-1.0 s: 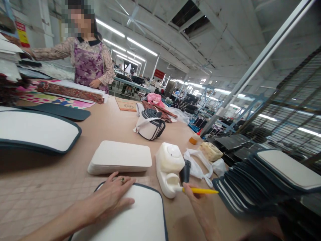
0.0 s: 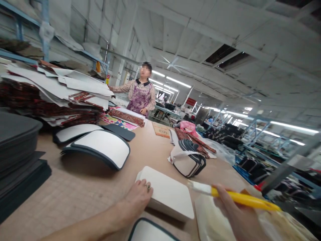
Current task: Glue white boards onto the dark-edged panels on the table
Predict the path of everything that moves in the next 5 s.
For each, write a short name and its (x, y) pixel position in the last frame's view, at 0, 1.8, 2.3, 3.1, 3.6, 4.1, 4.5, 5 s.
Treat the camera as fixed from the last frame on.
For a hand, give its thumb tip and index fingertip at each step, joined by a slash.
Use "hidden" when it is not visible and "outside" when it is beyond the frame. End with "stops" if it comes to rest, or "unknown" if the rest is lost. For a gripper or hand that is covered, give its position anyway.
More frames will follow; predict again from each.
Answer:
yellow-handled glue brush: (233, 197) (199, 180) (206, 178) (198, 212) (194, 191) outside outside outside
white rounded board: (166, 190) (166, 190) (165, 187) (165, 187) (168, 172) (192, 205) outside outside
left hand: (146, 201)/(152, 193) (138, 181)/(143, 185) (139, 185)/(142, 183) (140, 178)/(141, 183) (152, 158)/(152, 159) unknown
right hand: (206, 179)/(202, 182) (191, 177)/(192, 183) (198, 175)/(200, 182) (194, 210)/(185, 203) (195, 191)/(186, 182) outside/(274, 232) outside outside

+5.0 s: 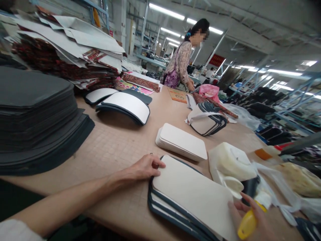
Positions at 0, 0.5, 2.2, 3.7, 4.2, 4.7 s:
yellow-handled glue brush: (252, 218) (245, 217) (250, 237) hidden hidden (220, 213)
white rounded board: (195, 195) (187, 189) (186, 186) (174, 181) (181, 186) (181, 193)
left hand: (158, 175)/(165, 169) (159, 173)/(165, 168) (204, 204)/(212, 204) (162, 157)/(167, 153) (160, 173)/(165, 153) (164, 164)/(165, 161)
right hand: (232, 204)/(241, 196) (229, 203)/(233, 195) (233, 216)/(236, 211) unknown

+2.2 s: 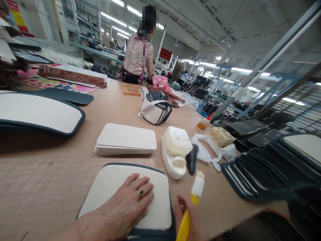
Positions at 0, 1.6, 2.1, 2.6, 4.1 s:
yellow-handled glue brush: (189, 214) hidden hidden (164, 207) (156, 199)
white rounded board: (129, 197) (104, 206) (116, 205) (124, 210) (121, 211)
left hand: (147, 208)/(156, 202) (82, 181)/(104, 166) (86, 202)/(104, 165) (99, 184)/(106, 175) (104, 203)/(112, 179)

